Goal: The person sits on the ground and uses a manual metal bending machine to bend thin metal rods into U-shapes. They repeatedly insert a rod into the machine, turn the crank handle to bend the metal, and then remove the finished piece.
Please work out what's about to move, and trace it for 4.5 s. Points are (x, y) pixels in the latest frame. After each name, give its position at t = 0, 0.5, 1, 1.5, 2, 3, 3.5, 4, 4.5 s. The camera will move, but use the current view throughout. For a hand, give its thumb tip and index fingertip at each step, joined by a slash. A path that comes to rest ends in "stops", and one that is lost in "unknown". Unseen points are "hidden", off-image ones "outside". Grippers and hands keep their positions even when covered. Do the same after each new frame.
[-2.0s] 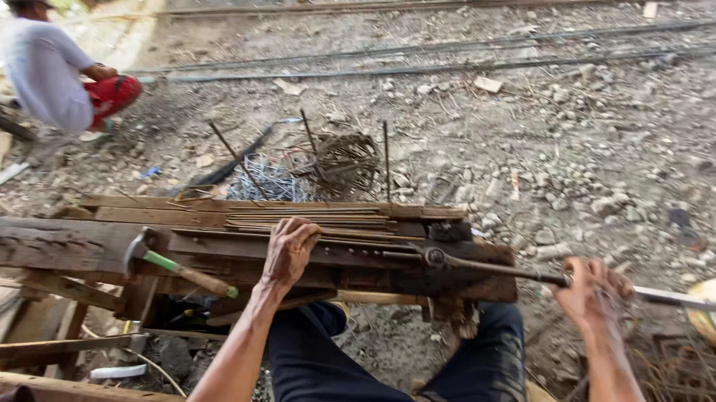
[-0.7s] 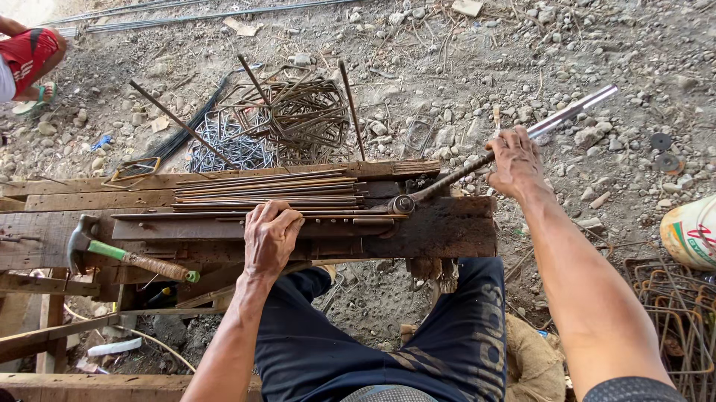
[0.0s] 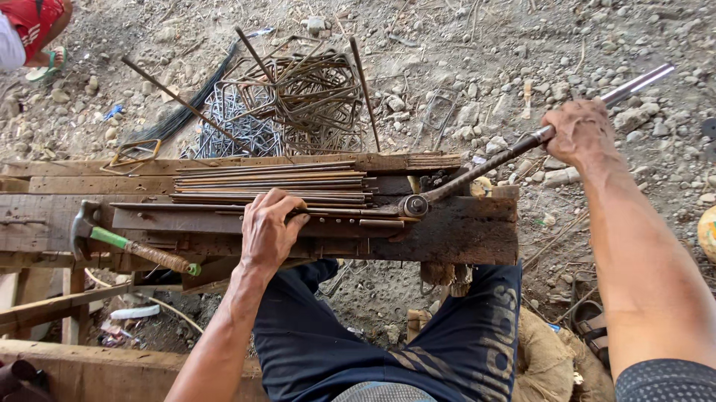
long steel bender lever handle: (545, 134) (569, 155) (603, 314) (593, 365) (545, 188) stops
thin steel rod: (313, 214) (308, 214) (315, 209) (320, 212) (312, 214) (642, 270) (516, 229) (444, 215) (434, 221)
left hand: (307, 217)/(303, 207) (307, 216)/(300, 208) (305, 211)/(305, 204) (306, 215)/(308, 209) (303, 213)/(305, 216) (404, 298)/(412, 287) (352, 292)/(358, 283) (332, 249)/(335, 238) (364, 232)/(363, 216)
right hand: (553, 138)/(548, 131) (572, 162)/(567, 147) (581, 275)/(592, 285) (559, 323)/(578, 311) (537, 304)/(566, 277) (661, 322)/(658, 305) (555, 266)/(548, 254) (510, 226)/(509, 220) (507, 229)/(502, 222)

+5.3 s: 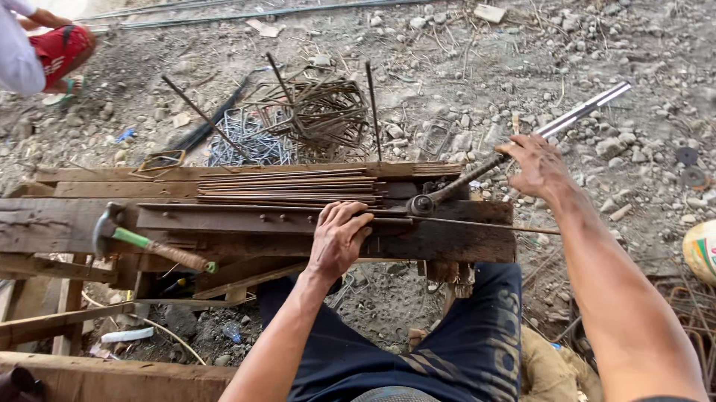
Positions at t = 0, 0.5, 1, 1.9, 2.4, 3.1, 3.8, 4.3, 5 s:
long steel bender lever handle: (521, 145) (533, 151) (567, 191) (582, 347) (581, 301) (578, 298) (501, 168) stops
thin steel rod: (453, 221) (466, 221) (440, 243) (402, 277) (413, 277) (403, 280) (371, 278) (390, 254) (413, 209)
left hand: (370, 229)/(372, 216) (369, 226)/(371, 215) (365, 229)/(368, 218) (396, 342)/(407, 340) (420, 354)/(421, 360) (393, 348)/(402, 347) (394, 373)/(398, 370) (347, 270)/(350, 260) (368, 213)/(375, 211)
right hand: (516, 177)/(498, 148) (538, 156)/(543, 158) (571, 196)/(573, 203) (546, 320)/(571, 332) (561, 287)/(573, 296) (566, 278)/(586, 304) (466, 300)/(469, 278) (435, 266)/(433, 264) (459, 210)/(454, 204)

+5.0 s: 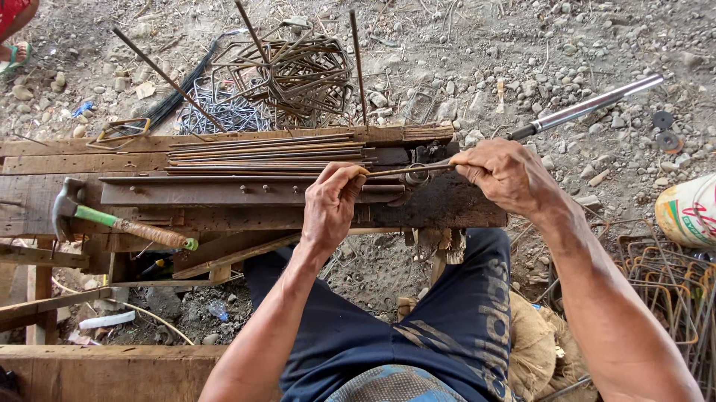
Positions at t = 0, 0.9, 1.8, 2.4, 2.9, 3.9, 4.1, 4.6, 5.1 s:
long steel bender lever handle: (535, 127) (535, 127) (535, 127) (535, 127) (526, 102) (575, 253) (562, 298) (572, 265) (574, 262)
thin steel rod: (408, 170) (402, 186) (394, 185) (408, 187) (413, 188) (399, 213) (387, 219) (394, 219) (394, 208)
left hand: (361, 175)/(369, 172) (363, 176)/(367, 179) (363, 214)/(358, 194) (360, 215)/(360, 194) (360, 219)/(353, 193) (370, 260)/(379, 253) (393, 274)/(406, 274) (413, 277)/(422, 277) (401, 250)/(411, 248)
right hand: (456, 170)/(450, 163) (448, 198)/(459, 212) (444, 182)/(455, 193) (468, 157)/(469, 148) (528, 121)/(523, 118) (545, 252)/(571, 262) (539, 287)/(562, 297) (547, 260)/(566, 269) (551, 256)/(569, 267)

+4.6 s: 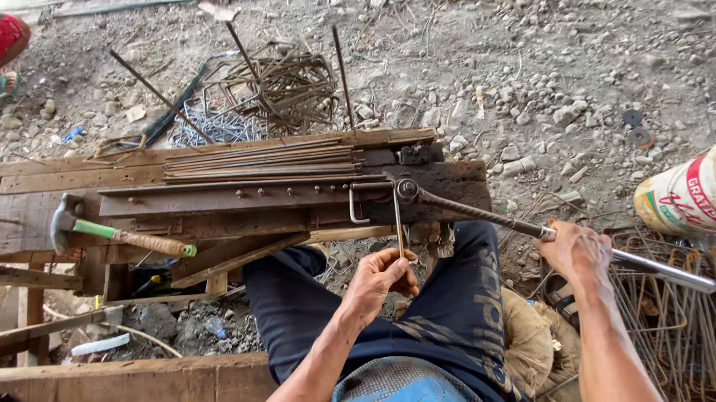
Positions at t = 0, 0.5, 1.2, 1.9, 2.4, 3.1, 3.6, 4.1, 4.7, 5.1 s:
long steel bender lever handle: (550, 234) (551, 234) (507, 103) stops
thin steel rod: (386, 209) (385, 194) (370, 217) (375, 179) (370, 178) (369, 188) (377, 201) (372, 200) (372, 194) (374, 191)
left hand: (407, 261)/(416, 262) (394, 231)/(403, 229) (391, 279)/(398, 278) (348, 178)/(353, 177) (345, 168)/(350, 177) (343, 191)/(346, 181) (353, 224)/(344, 204) (347, 211)/(337, 193) (383, 227)/(382, 212) (386, 225)/(391, 209)
right hand: (532, 243)/(551, 251) (536, 239)/(553, 248) (408, 258)/(401, 244) (402, 177)/(408, 181) (389, 177)/(412, 193) (410, 173)/(414, 181) (419, 185)/(420, 193) (417, 218)/(411, 218) (412, 178)/(414, 182) (445, 144)/(442, 135)

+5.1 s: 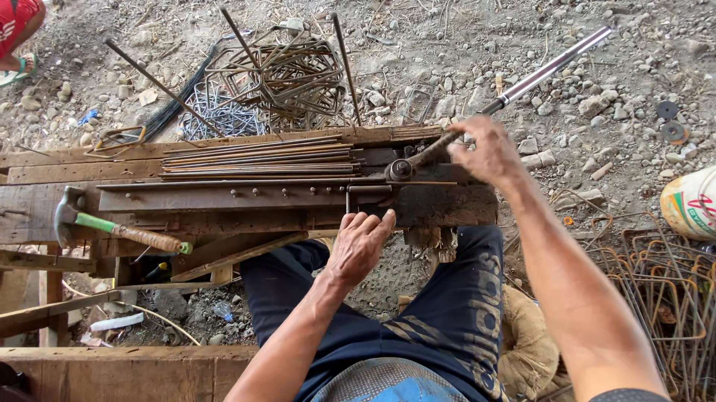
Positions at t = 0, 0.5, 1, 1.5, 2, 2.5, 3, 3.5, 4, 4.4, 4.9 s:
long steel bender lever handle: (502, 102) (517, 110) (515, 117) (552, 185) (553, 260) (553, 254) (558, 244) (558, 237) (558, 232) (548, 169) (503, 111)
thin steel rod: (375, 195) (374, 198) (370, 200) (373, 205) (369, 204) (372, 201) (375, 204) (361, 164) (369, 204) stops
left hand: (386, 231)/(392, 215) (380, 233)/(393, 215) (389, 233)/(380, 237) (390, 229)/(382, 238) (388, 229)/(381, 237) (395, 232)/(381, 239) (374, 242)/(372, 216) (362, 195)/(365, 176) (389, 237)/(384, 208) (389, 238)/(389, 210) (386, 239)/(392, 211)
right hand: (452, 147)/(449, 136) (519, 123)/(516, 110) (518, 125)/(514, 110) (539, 191)/(557, 191) (529, 265)/(549, 271) (540, 260)/(552, 266) (539, 251)/(559, 251) (540, 239)/(558, 244) (540, 236)/(560, 239) (540, 173)/(552, 178) (500, 112)/(515, 116)

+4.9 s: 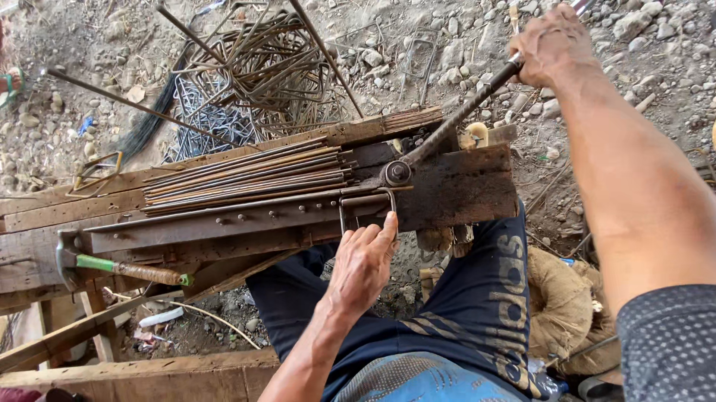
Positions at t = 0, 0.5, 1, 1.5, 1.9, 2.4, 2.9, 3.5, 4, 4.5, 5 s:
long steel bender lever handle: (518, 63) (533, 69) (580, 238) (578, 222) (553, 316) (583, 216) (583, 232) (592, 233) (583, 226) (584, 226) (580, 219)
thin steel rod: (368, 210) (364, 213) (360, 220) (365, 228) (366, 231) (359, 201) (36, 205) (89, 172) (64, 194) stops
left hand: (389, 244)/(392, 214) (390, 238)/(389, 208) (387, 237)/(385, 207) (387, 235)/(386, 205) (392, 237)/(389, 204) (379, 182)/(380, 183) (44, 178)/(61, 179) (104, 187)/(85, 184) (218, 172)/(220, 159) (226, 181)/(224, 172) (225, 182)/(224, 177)
right hand: (514, 64)/(533, 66) (534, 72)/(544, 77) (543, 238)/(588, 253) (567, 223)/(583, 241) (534, 310)/(556, 324) (567, 213)/(592, 234) (564, 232)/(583, 244) (571, 234)/(590, 251) (559, 226)/(585, 244) (574, 222)/(586, 239) (563, 216)/(590, 236)

